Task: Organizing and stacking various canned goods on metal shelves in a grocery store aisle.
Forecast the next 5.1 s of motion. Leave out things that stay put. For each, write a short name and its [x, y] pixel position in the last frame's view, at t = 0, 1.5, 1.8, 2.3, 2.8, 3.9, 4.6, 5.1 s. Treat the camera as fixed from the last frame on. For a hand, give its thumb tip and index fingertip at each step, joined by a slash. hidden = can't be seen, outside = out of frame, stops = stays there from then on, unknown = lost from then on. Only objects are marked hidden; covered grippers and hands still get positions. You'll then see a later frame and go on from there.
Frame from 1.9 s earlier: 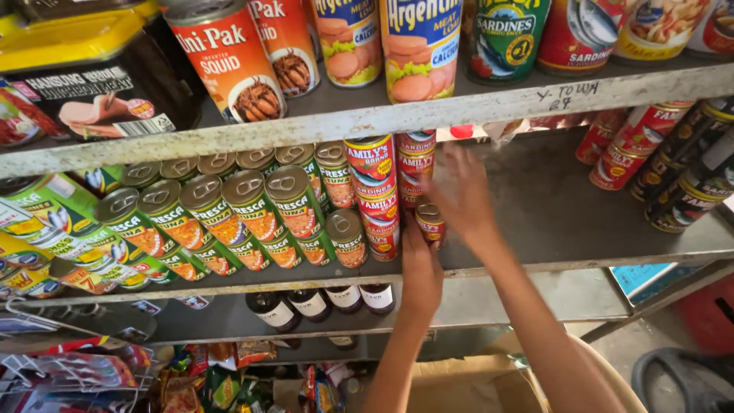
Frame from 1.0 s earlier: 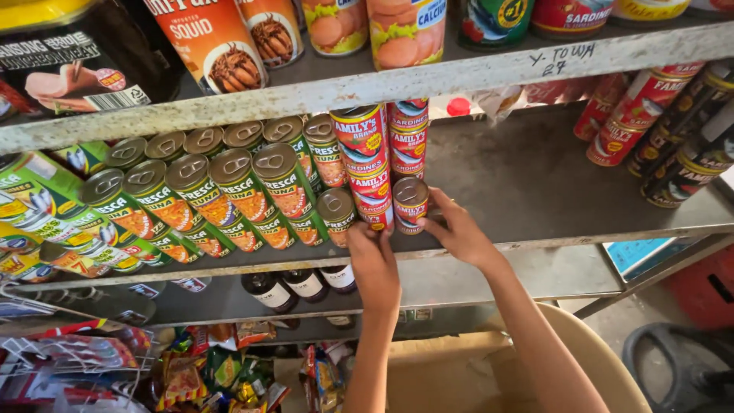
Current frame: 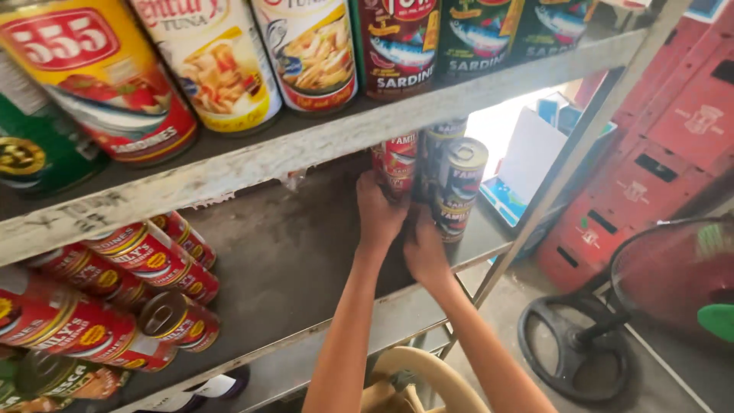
stack of red Family's sardine cans: [397, 163] [206, 253] [195, 255] [109, 283] [121, 278] stops
red Family's sardine can: hidden hidden hidden hidden [221, 308] [214, 248] stops
left hand: [403, 189]/[383, 171] [214, 341]/[174, 313] [210, 344]/[174, 314] [197, 352]/[168, 325] [205, 356]/[181, 335] [221, 300]/[186, 269] [228, 318]/[196, 273] [230, 313]/[195, 276]
right hand: [414, 226]/[410, 203] [146, 311]/[169, 257] [110, 326]/[141, 273] [32, 339]/[63, 291] [190, 350]/[205, 294] [225, 270]/[225, 241] [211, 271]/[234, 237] [223, 268]/[227, 235]

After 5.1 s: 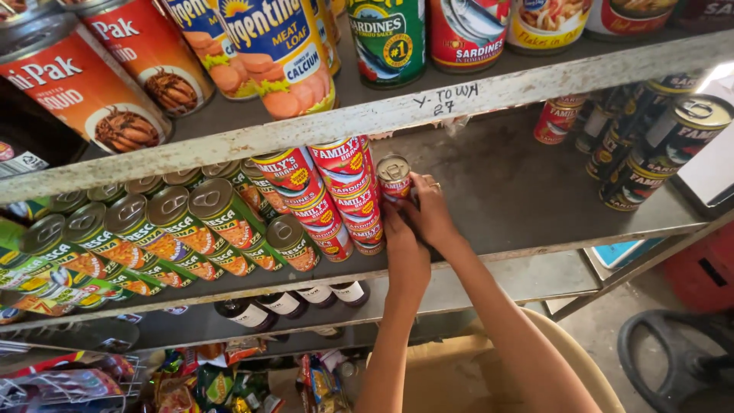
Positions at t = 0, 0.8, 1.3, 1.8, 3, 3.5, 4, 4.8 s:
stack of red Family's sardine cans: [557, 119] [557, 119] [565, 125] [540, 157] [405, 221] [402, 218] [415, 220] [396, 202]
left hand: [411, 238]/[388, 201] [497, 187]/[499, 179] [574, 132]/[551, 106] [532, 202]/[525, 172] [413, 251]/[375, 224] [413, 248]/[370, 228] [382, 264]/[368, 256] [371, 252]/[365, 265]
right hand: [400, 200]/[408, 172] [558, 159]/[557, 142] [576, 176]/[593, 147] [571, 178]/[609, 148] [389, 193]/[388, 152] [391, 210]/[388, 178] [409, 273]/[416, 230] [383, 257]/[405, 222]

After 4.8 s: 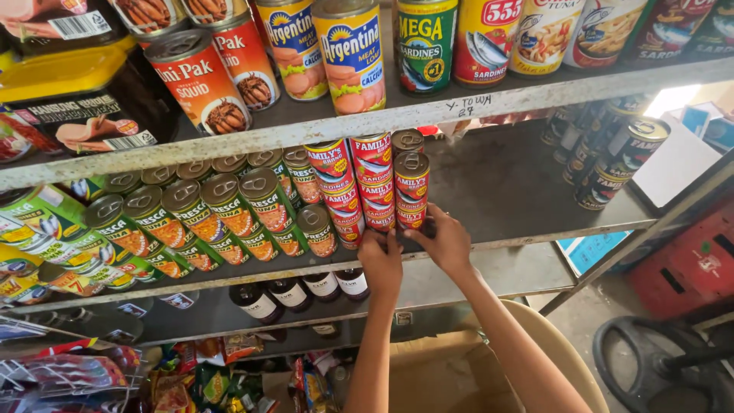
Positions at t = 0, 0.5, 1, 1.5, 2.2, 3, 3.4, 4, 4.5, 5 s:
short stack of black Family's sardine cans: [619, 164] [619, 164] [636, 172] [574, 174] [447, 161] [433, 154] [438, 158] [447, 153] [447, 153] hidden
stack of black Family's sardine cans: [593, 143] [593, 143] [593, 143] [593, 143] [593, 143] [593, 143] [593, 143] [637, 140] [535, 152] [458, 158]
left hand: [393, 230]/[387, 241] [412, 238]/[406, 247] [601, 204]/[592, 182] [565, 201]/[560, 184] [469, 220]/[459, 197] [459, 192]/[453, 179] [462, 200]/[458, 179] [617, 189]/[603, 162] [528, 208]/[520, 182] [472, 210]/[452, 188]
right hand: [404, 233]/[422, 205] [424, 234]/[448, 194] [642, 200]/[679, 168] [576, 211]/[592, 187] [456, 196]/[462, 178] [443, 177]/[448, 161] [467, 187]/[471, 169] [623, 177]/[638, 158] [534, 202]/[539, 184] [465, 200]/[471, 183]

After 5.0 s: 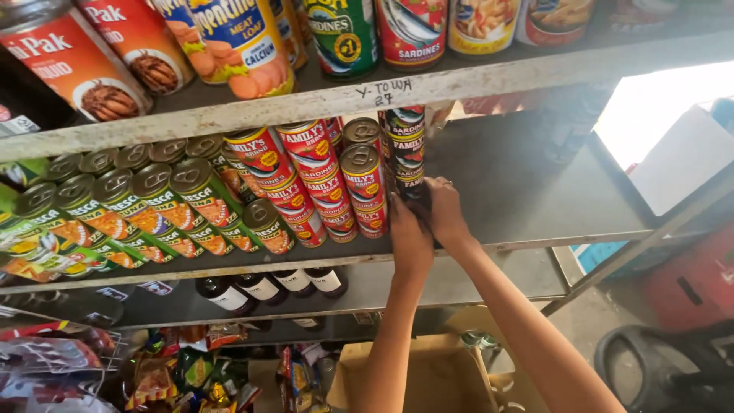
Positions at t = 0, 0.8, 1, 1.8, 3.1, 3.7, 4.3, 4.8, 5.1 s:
stack of black Family's sardine cans: [407, 155] [398, 161] [400, 157] [445, 164] stops
stack of black Family's sardine cans: [570, 128] [570, 128] [570, 128] [570, 128] [412, 170] [403, 175] [420, 180] stops
left hand: [414, 213]/[393, 188] [416, 215]/[398, 196] [417, 214]/[397, 193] [528, 183]/[524, 169] [422, 227]/[416, 234] [420, 226]/[414, 238] [527, 198]/[516, 206] [588, 125]/[562, 91] [578, 134]/[569, 106]
right hand: [410, 201]/[417, 183] [410, 202]/[410, 183] [413, 200]/[410, 184] [587, 161]/[614, 137] [427, 232]/[432, 204] [429, 234]/[431, 207] [563, 180]/[561, 167] [583, 131]/[619, 95] [586, 139]/[596, 112]

